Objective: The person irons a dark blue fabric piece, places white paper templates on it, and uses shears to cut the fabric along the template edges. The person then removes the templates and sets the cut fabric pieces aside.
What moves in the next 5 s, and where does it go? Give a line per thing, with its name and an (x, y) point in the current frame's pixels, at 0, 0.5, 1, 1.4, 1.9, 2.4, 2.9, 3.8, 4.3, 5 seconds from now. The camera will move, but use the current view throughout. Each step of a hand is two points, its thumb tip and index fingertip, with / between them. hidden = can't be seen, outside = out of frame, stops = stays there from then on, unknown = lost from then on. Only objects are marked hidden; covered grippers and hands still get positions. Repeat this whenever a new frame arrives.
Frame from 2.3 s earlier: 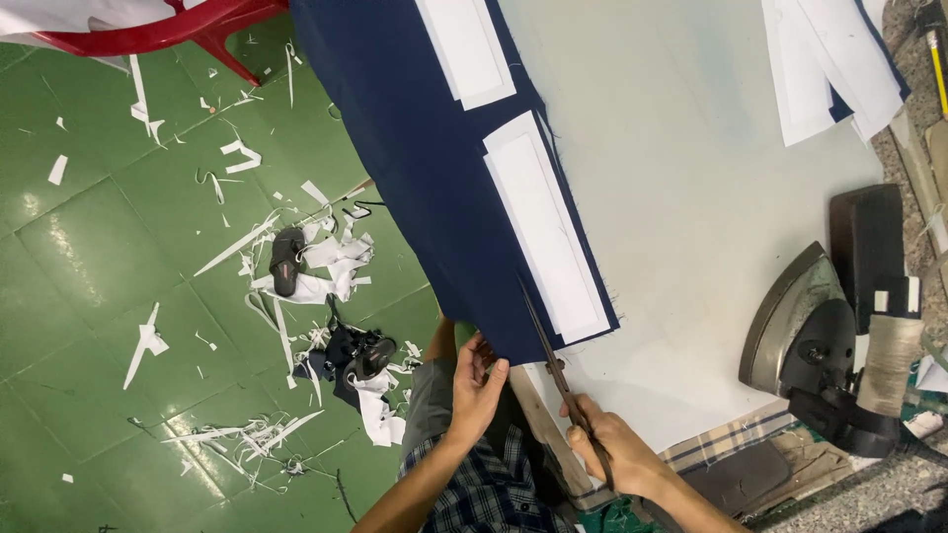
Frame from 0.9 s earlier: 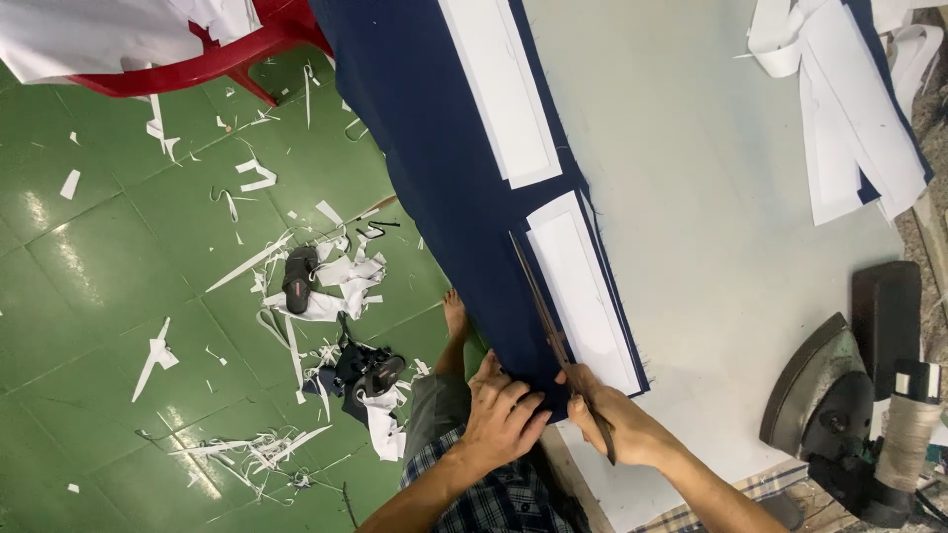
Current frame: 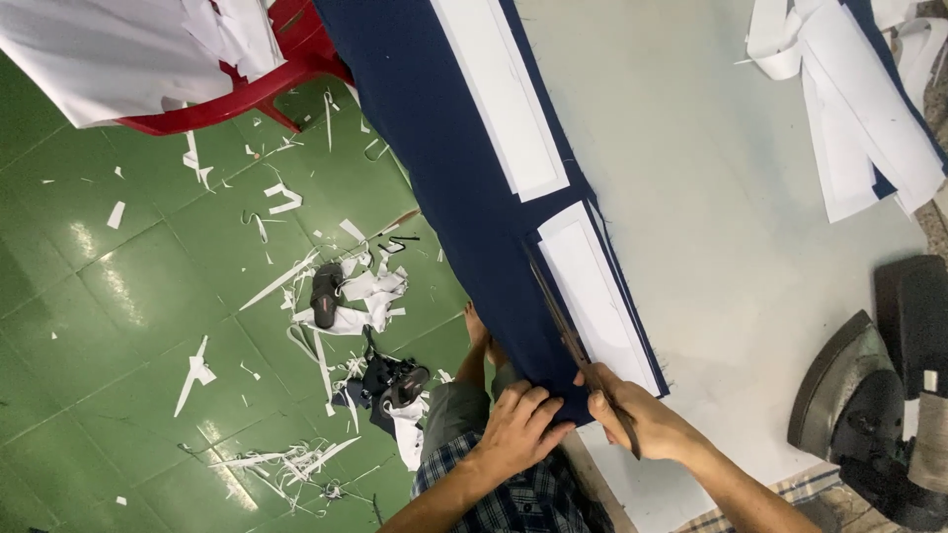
large metal shears: (572, 342) (607, 367) (532, 341) (434, 342) (463, 289) (489, 276) (481, 461) (426, 342) (494, 370) (581, 338)
large navy fabric piece: (437, 163) (429, 132) (403, 61) (405, 41) (395, 35) (395, 35) (395, 35) (397, 34) (406, 42) (419, 77)
left hand: (572, 425)/(561, 399) (532, 386)/(524, 384) (445, 49)/(439, 39) (475, 150)/(501, 96) (470, 150)/(497, 96) (472, 150)/(496, 98) (468, 145)/(495, 95) (471, 253)/(506, 212) (504, 130)/(508, 88) (446, 274)/(441, 269)
right hand: (587, 394)/(571, 390) (636, 425)/(602, 421) (519, 401)/(488, 403) (400, 381)/(382, 357) (420, 313)/(401, 310) (444, 305)/(427, 296) (435, 483)/(425, 441) (386, 395)/(372, 368) (484, 430)/(469, 422) (616, 396)/(581, 391)

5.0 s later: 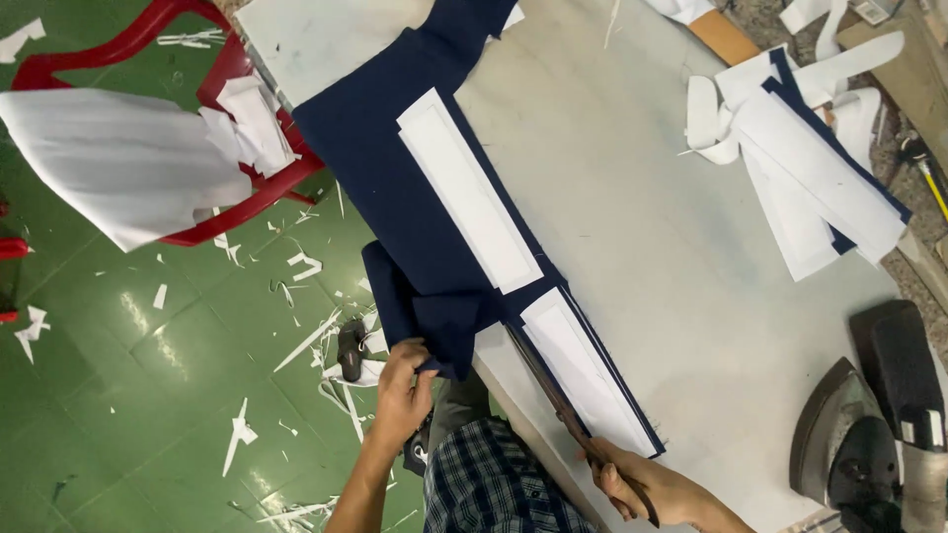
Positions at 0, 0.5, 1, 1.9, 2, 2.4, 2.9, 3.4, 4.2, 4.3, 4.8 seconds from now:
large metal shears: (563, 409) (567, 411) (552, 397) (527, 367) (518, 356) (510, 344) (488, 308) (460, 261) (432, 212) (431, 209) (468, 222)
large navy fabric piece: (393, 200) (389, 197) (388, 197) (390, 193) (390, 193) (390, 193) (384, 193) (380, 189) (376, 183) stops
left hand: (432, 369)/(428, 361) (478, 350)/(452, 328) (488, 346)/(480, 328) (491, 348)/(481, 330) (492, 349)/(481, 331) (481, 346)/(474, 330) (453, 333)/(463, 315) (459, 324)/(462, 313) stops
right hand: (595, 468)/(570, 458) (597, 460)/(578, 442) (568, 450)/(559, 443) (539, 418)/(534, 413) (530, 405)/(526, 403) (518, 392)/(519, 398) (492, 353)/(498, 361) (462, 306)/(469, 315) (432, 256)/(447, 270) (429, 253)/(446, 267) (471, 268)/(480, 286)

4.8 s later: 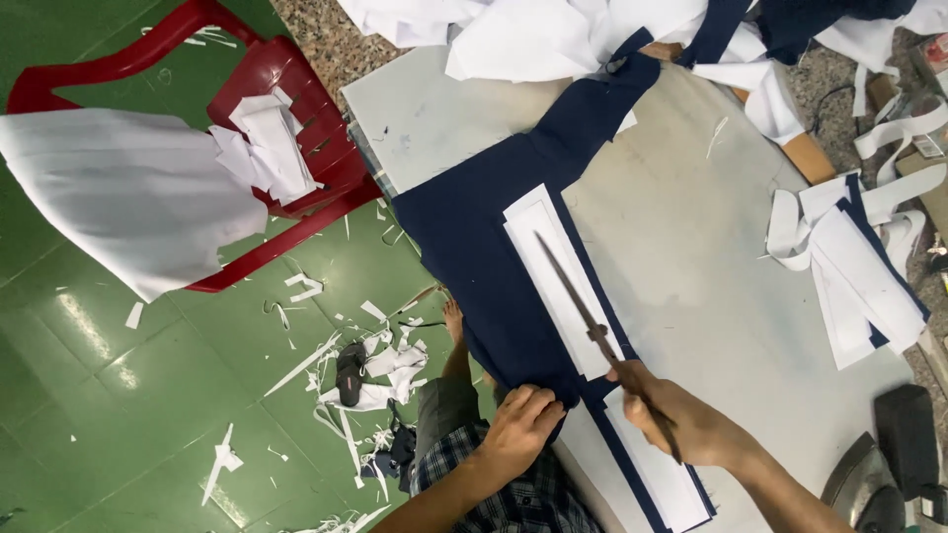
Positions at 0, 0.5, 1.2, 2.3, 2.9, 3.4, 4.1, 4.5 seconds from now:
large metal shears: (597, 332) (615, 273) (627, 289) (438, 292) (444, 251) (461, 236) (493, 458) (514, 439)
large navy fabric piece: (474, 266) (474, 263) (461, 247) (425, 127) (405, 128) stops
left hand: (559, 411)/(558, 405) (566, 410)/(564, 404) (498, 387)/(497, 384) (457, 206)/(479, 185) (452, 200)/(470, 182) (452, 199)/(469, 181) (467, 232)/(492, 200) (511, 321)/(545, 275)
right hand: (623, 394)/(600, 390) (631, 323)/(629, 335) (648, 348)/(641, 355) (397, 348)/(379, 328) (404, 276)/(387, 268) (422, 258)/(400, 253) (450, 501)/(418, 482) (482, 484)/(458, 442)

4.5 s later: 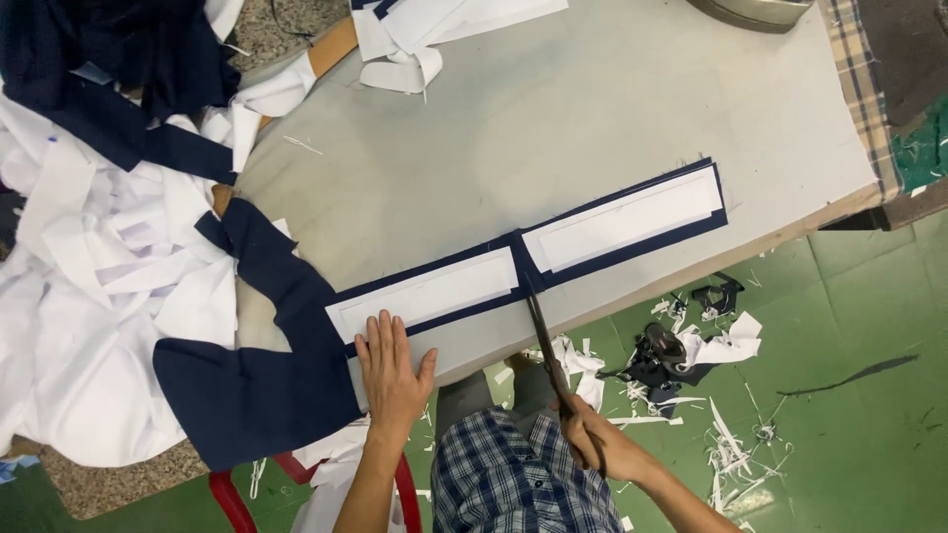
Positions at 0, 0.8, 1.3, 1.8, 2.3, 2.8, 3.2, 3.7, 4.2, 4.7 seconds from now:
large metal shears: (552, 366) (539, 332) (558, 309) (632, 227) (677, 211) (696, 225) (658, 256) (645, 254) (632, 256) (604, 254)
navy rectangle with white template: (624, 221) (624, 221) (624, 221) (700, 199) (678, 197) stops
navy rectangle with white template: (424, 296) (424, 296) (424, 296) (432, 292) (428, 286) (476, 288) (469, 291) (465, 299) stops
navy trimming with wedge-shaped end: hidden hidden hidden (594, 161) (575, 147) stops
left hand: (435, 353)/(396, 318) (434, 345)/(397, 311) (435, 345)/(398, 311) (467, 322)/(450, 314) (516, 286)/(521, 270) (596, 285)/(571, 287) (573, 278)/(551, 275) (570, 271)/(567, 270) stops
right hand: (566, 423)/(545, 414) (543, 383)/(532, 378) (572, 358)/(560, 364) (673, 263)/(655, 267) (739, 225)/(720, 238) (763, 230)/(729, 232) (714, 251)/(702, 270) (703, 265)/(682, 270) (687, 273)/(683, 273) (656, 270)/(656, 269)

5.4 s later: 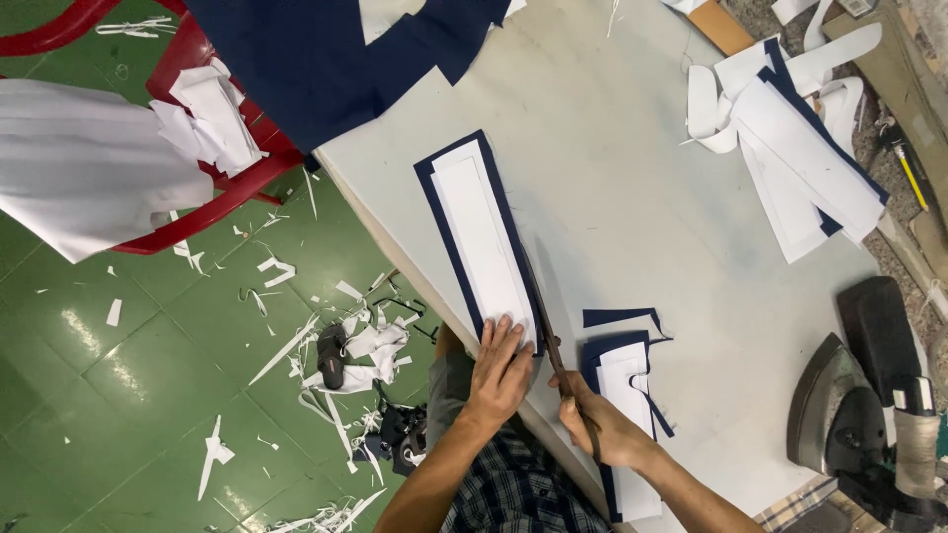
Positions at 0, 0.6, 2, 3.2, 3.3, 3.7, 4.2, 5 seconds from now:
large metal shears: (552, 342) (546, 315) (523, 241) (719, 406) (713, 411) (666, 442) (696, 360) (736, 331)
navy rectangle with white template: (625, 422) (625, 422) (625, 422) (614, 451) (615, 445) (651, 216) (642, 178) (642, 178)
thin navy fabric strip: hidden hidden hidden (520, 255) (520, 255) (520, 255) (496, 254) (417, 253)
navy trimming with wedge-shaped end: (652, 312) (652, 312) (652, 312) (618, 336) (623, 345) (654, 212) (620, 60) (620, 60)
left hand: (531, 351)/(532, 347) (524, 353)/(529, 349) (516, 362)/(519, 361) (617, 395)/(601, 342) (619, 400)/(608, 365) (629, 171)/(634, 133) (543, 294)/(522, 287) (279, 349)/(272, 354)
right hand: (561, 402)/(548, 394) (553, 372)/(538, 365) (520, 281)/(524, 298) (706, 444)/(693, 436) (690, 442)/(682, 438) (632, 457)/(628, 455) (666, 397)/(700, 397) (681, 166)/(676, 122)

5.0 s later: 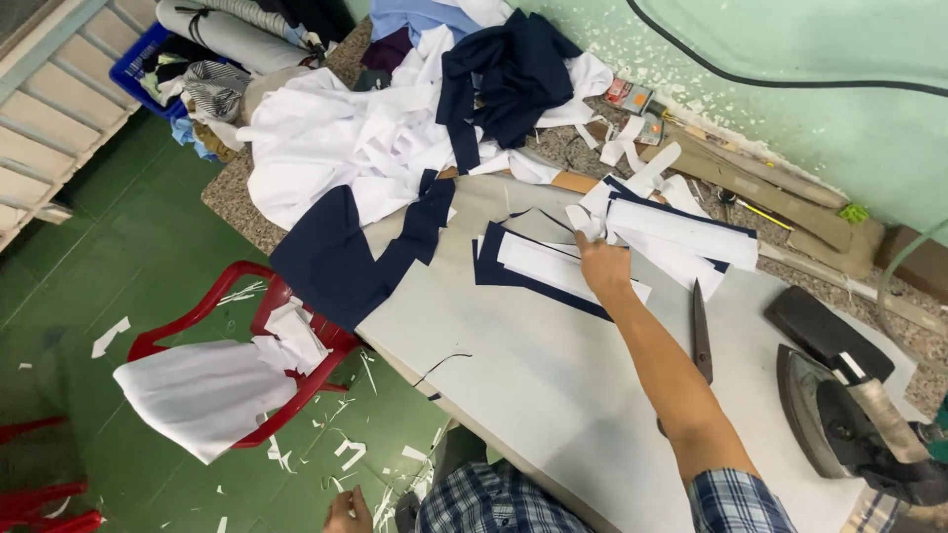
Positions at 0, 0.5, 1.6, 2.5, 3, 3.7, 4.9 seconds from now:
large navy fabric piece: (344, 269) (344, 269) (333, 250) (454, 362) (474, 375) (421, 475) (509, 397)
left hand: (359, 485)/(354, 492) (360, 360)/(357, 360) (248, 229)/(252, 242) (524, 426)/(530, 417) (449, 353)/(446, 346) (248, 403)/(265, 387) (402, 247)/(395, 229)
right hand: (601, 257)/(583, 234) (593, 233)/(589, 218) (664, 381)/(701, 372) (538, 499)/(548, 467) (505, 378)/(523, 343) outside (681, 479)/(702, 475)

